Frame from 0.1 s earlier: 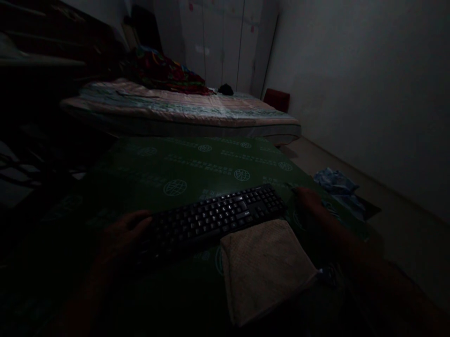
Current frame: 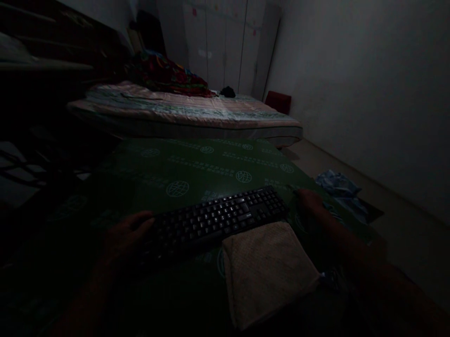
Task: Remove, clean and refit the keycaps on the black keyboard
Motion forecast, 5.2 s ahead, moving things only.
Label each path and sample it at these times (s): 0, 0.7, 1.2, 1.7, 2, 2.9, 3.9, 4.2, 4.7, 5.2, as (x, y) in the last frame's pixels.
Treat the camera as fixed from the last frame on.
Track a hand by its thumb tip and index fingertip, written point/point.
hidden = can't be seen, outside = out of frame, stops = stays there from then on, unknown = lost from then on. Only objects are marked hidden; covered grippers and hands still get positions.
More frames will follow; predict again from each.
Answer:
black-handled wire keycap puller: (295, 193) (271, 185) (167, 213) (147, 217) (139, 211) (129, 213) (92, 226) (96, 229) (100, 225) (111, 220)
right hand: (301, 198)/(297, 197) (277, 189)/(270, 185) (178, 209)/(167, 212) (153, 206)/(152, 207) (143, 199)/(149, 195) (154, 198)/(160, 194) (115, 233)/(115, 234) (124, 232)/(129, 224) (137, 230)/(133, 237) (140, 232)/(126, 239)

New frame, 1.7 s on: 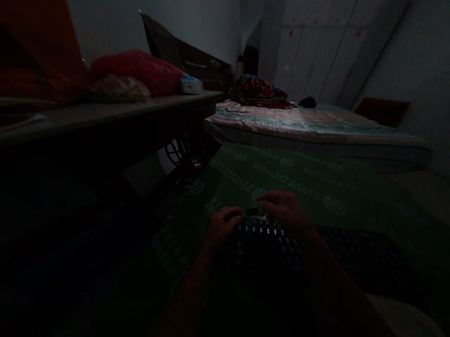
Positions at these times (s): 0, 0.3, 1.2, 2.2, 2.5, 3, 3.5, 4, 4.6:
black-handled wire keycap puller: (253, 212) (252, 206) (241, 203) (223, 205) (222, 207) (222, 205) (228, 203) stops
left hand: (240, 217)/(243, 213) (243, 218)/(246, 213) (231, 208)/(227, 205) (237, 212)/(238, 210) (237, 210)/(235, 210) (239, 212)/(235, 211) (240, 213)/(237, 213) (239, 212)/(238, 209) (239, 212)/(238, 209)
right hand: (259, 204)/(256, 204) (258, 196)/(258, 193) (261, 197)/(262, 194) (238, 219)/(233, 217) (238, 218)/(237, 212) (242, 219)/(237, 223) (244, 222)/(234, 223) (245, 226)/(230, 224) (246, 230)/(228, 226)

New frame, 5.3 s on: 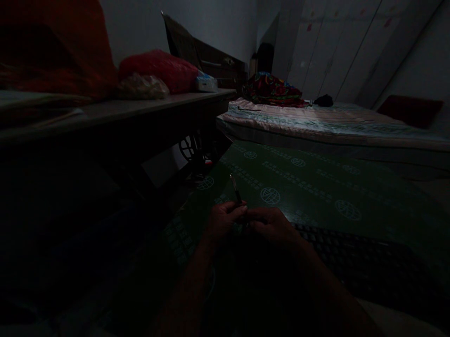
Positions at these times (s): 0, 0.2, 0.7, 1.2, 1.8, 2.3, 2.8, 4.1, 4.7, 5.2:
black-handled wire keycap puller: (238, 197) (238, 196) (239, 197) (238, 197) (238, 198) (238, 198) (239, 198) (244, 198) (249, 202) (253, 197)
left hand: (248, 208)/(247, 204) (248, 208)/(247, 205) (247, 209)/(247, 205) (247, 209)/(247, 205) (247, 209)/(247, 206) (247, 208)/(247, 208) (247, 209)/(248, 208) (253, 218)/(252, 205) (253, 218)/(256, 213) (253, 211)/(255, 206)
right hand: (252, 225)/(238, 223) (253, 224)/(239, 223) (253, 224)/(239, 225) (253, 226)/(240, 227) (254, 227)/(239, 224) (254, 230)/(240, 229) (252, 227)/(250, 234) (254, 222)/(251, 223) (256, 217)/(253, 222) (259, 212)/(253, 214)

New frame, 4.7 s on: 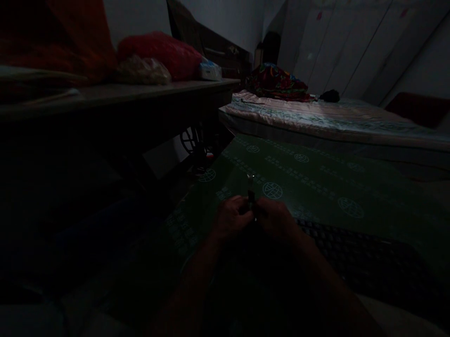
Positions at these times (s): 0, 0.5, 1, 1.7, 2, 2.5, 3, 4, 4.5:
left hand: (255, 212)/(258, 207) (255, 205)/(258, 200) (252, 207)/(259, 200) (252, 207)/(258, 204) (250, 209)/(256, 208) (247, 211)/(253, 213) (247, 213)/(251, 216) (251, 213)/(251, 214) (253, 214)/(248, 217)
right hand: (258, 211)/(255, 215) (261, 206)/(255, 208) (259, 201)/(256, 201) (260, 202)/(257, 206) (259, 203)/(256, 207) (250, 202)/(252, 208) (249, 205)/(251, 209) (248, 200)/(249, 206) (248, 196)/(249, 205)

